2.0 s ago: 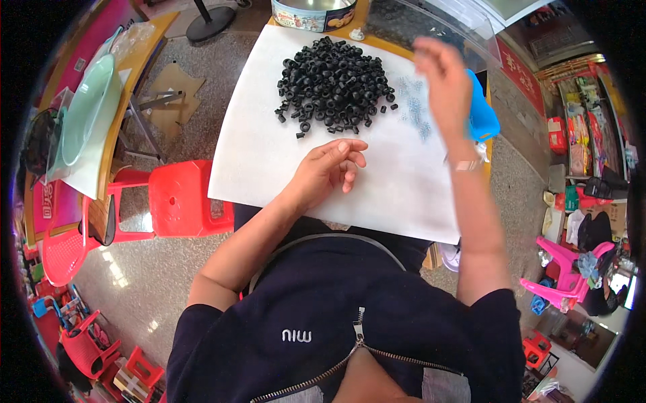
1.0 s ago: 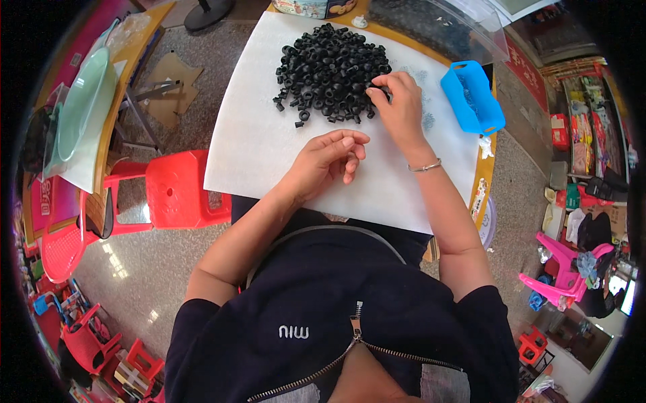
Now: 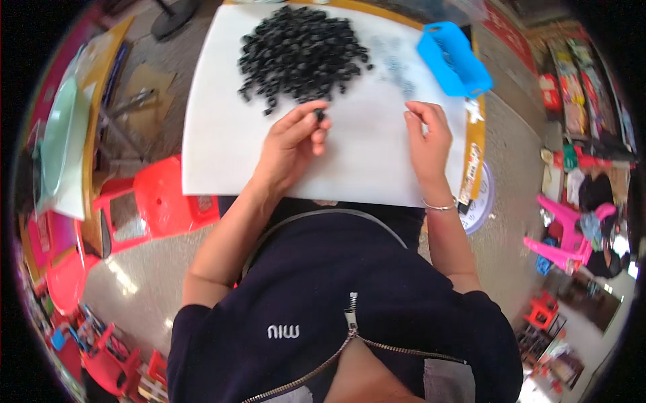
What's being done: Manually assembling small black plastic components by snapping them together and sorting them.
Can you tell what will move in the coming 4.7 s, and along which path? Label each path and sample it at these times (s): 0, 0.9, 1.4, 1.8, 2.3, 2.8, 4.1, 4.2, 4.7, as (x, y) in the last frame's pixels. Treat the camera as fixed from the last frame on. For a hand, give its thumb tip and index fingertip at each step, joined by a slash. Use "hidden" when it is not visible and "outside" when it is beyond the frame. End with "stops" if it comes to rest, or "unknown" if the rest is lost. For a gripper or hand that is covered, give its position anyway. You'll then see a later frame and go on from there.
right hand: (409, 115)/(411, 108) (405, 111)/(409, 108) (405, 113)/(406, 109) (413, 99)/(414, 96) (415, 107)/(417, 104) (412, 113)/(415, 111) (417, 123)/(416, 115) (421, 123)/(419, 114) (427, 129)/(426, 120)

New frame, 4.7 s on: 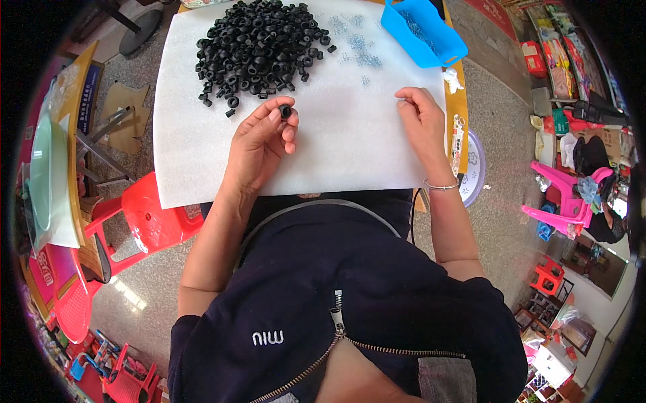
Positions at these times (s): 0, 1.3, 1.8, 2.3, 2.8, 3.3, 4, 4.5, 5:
black plastic cap: hidden (285, 111) (286, 109) (294, 110) (302, 111) (298, 109) (302, 117) (300, 117) (293, 111)
small metal spring: hidden hidden hidden (318, 107) (300, 112) hidden hidden hidden hidden
small black plastic insert: hidden hidden hidden hidden hidden hidden hidden (303, 88) (313, 100)
right hand: (403, 104)/(401, 96) (391, 98)/(395, 84) (397, 110)/(403, 99) (326, 108)/(325, 103) (305, 113)/(306, 108) (306, 106)/(307, 102) (304, 88)/(307, 82) (310, 91)/(305, 85) (320, 103)/(315, 92)

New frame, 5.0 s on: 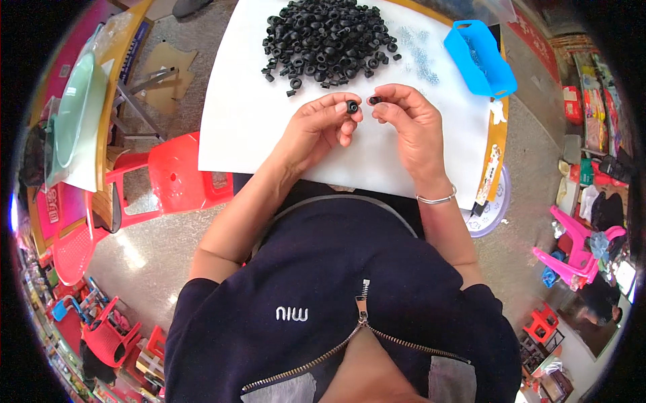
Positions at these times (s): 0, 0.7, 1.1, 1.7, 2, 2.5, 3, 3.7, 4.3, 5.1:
small black plastic insert: (374, 101) (363, 108) (359, 109) (362, 111) (361, 111) hidden hidden hidden hidden hidden
left hand: (343, 103)/(358, 101) (342, 102)/(355, 100) (344, 102)/(356, 99) (348, 106)/(358, 102) (349, 108)/(359, 103) (351, 111)/(362, 109) (365, 121)/(369, 115) (345, 107)/(355, 113) (331, 94)/(357, 97) (350, 104)/(367, 106)
right hand: (380, 106)/(377, 94) (370, 112)/(369, 102) (374, 111)/(366, 102) (371, 115)/(369, 106) (370, 114)/(369, 105) (370, 119)/(367, 112) (370, 125)/(370, 120) (343, 103)/(331, 96) (384, 71)/(377, 58) (351, 72)/(360, 62)

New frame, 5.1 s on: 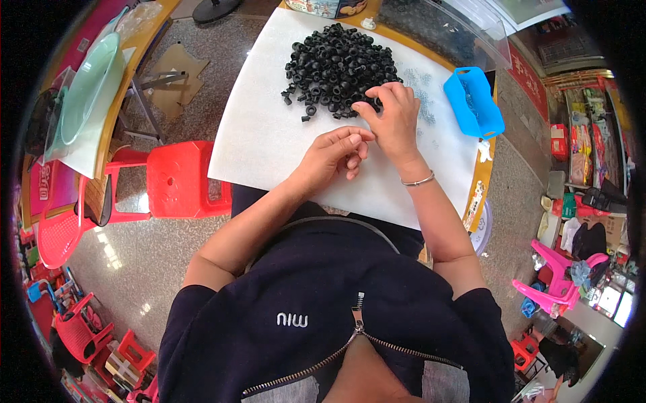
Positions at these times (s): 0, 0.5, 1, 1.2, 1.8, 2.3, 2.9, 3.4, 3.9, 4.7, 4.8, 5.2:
black plastic cap: (374, 106) (367, 117) (357, 131) (355, 131) (356, 134) (351, 135) (358, 136) (361, 138) (363, 141) (361, 146) stops
small metal spring: hidden hidden hidden hidden hidden hidden (430, 144) (367, 139) hidden hidden hidden hidden
left hand: (358, 135)/(371, 138) (346, 124)/(361, 119) (350, 128)/(364, 123) (348, 128)/(361, 122) (346, 132)/(358, 124) (346, 135)/(355, 127) (351, 136)/(361, 128) (354, 137)/(364, 131) (357, 141)/(367, 136) (354, 145)/(367, 143) stops
right hand: (360, 106)/(369, 97) (371, 124)/(376, 113) (417, 142)/(421, 134) (450, 156)/(451, 152) (445, 156)/(446, 154) (436, 150)/(439, 146) (433, 147)/(434, 145) (376, 143)/(375, 138) (370, 146)/(371, 140) (359, 119)/(359, 114) (361, 121)/(362, 116) (364, 124)/(362, 117)

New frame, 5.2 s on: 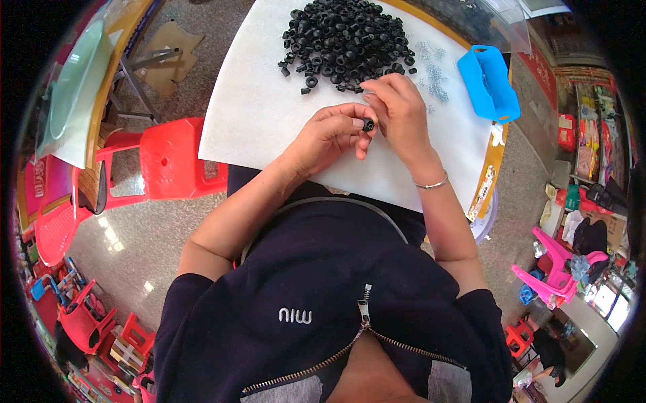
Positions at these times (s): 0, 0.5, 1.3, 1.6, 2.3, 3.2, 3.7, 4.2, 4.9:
black plastic cap: (367, 125) (368, 122) (364, 110) (364, 109) (369, 113) (372, 117) hidden hidden (356, 110)
small black plastic insert: (359, 90) (391, 98) (382, 108) (377, 109) (376, 115) hidden hidden hidden hidden
left hand: (359, 123)/(373, 121) (359, 119)/(373, 117) (356, 109)/(368, 104) (355, 107)/(366, 101) (362, 111)/(372, 106) (367, 118)/(376, 111) (369, 118)/(379, 116) (362, 110)/(374, 111) (352, 105)/(367, 115)
right hand: (371, 99)/(370, 91) (389, 105)/(388, 94) (390, 116)/(386, 105) (386, 113)/(386, 104) (384, 119)/(384, 112) (381, 124)/(381, 114) (377, 127)/(379, 116) (374, 122)/(375, 109) (368, 112)/(355, 105)

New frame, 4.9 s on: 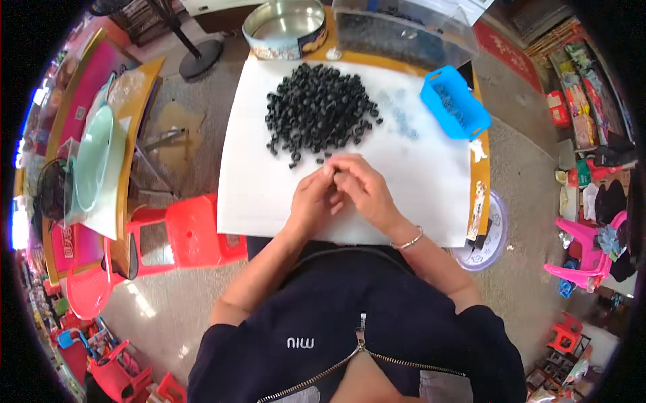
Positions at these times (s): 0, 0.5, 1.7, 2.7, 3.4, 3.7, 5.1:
black plastic cap: hidden hidden (353, 160) (350, 168) (357, 179) (349, 173) (343, 189)
small metal spring: hidden hidden hidden hidden (412, 152) (411, 157) (361, 165)
left hand: (332, 168)/(347, 172) (340, 162)/(358, 164) (339, 156)/(352, 155) (345, 169)/(353, 163) (354, 179)/(361, 175) (345, 173)/(351, 170) (339, 187)/(349, 182)
right hand: (344, 172)/(334, 167) (423, 16)/(423, 6) (360, 166)/(357, 154) (404, 150)/(408, 146) (412, 157)/(414, 153) (414, 160)/(419, 160) (367, 169)/(365, 165)

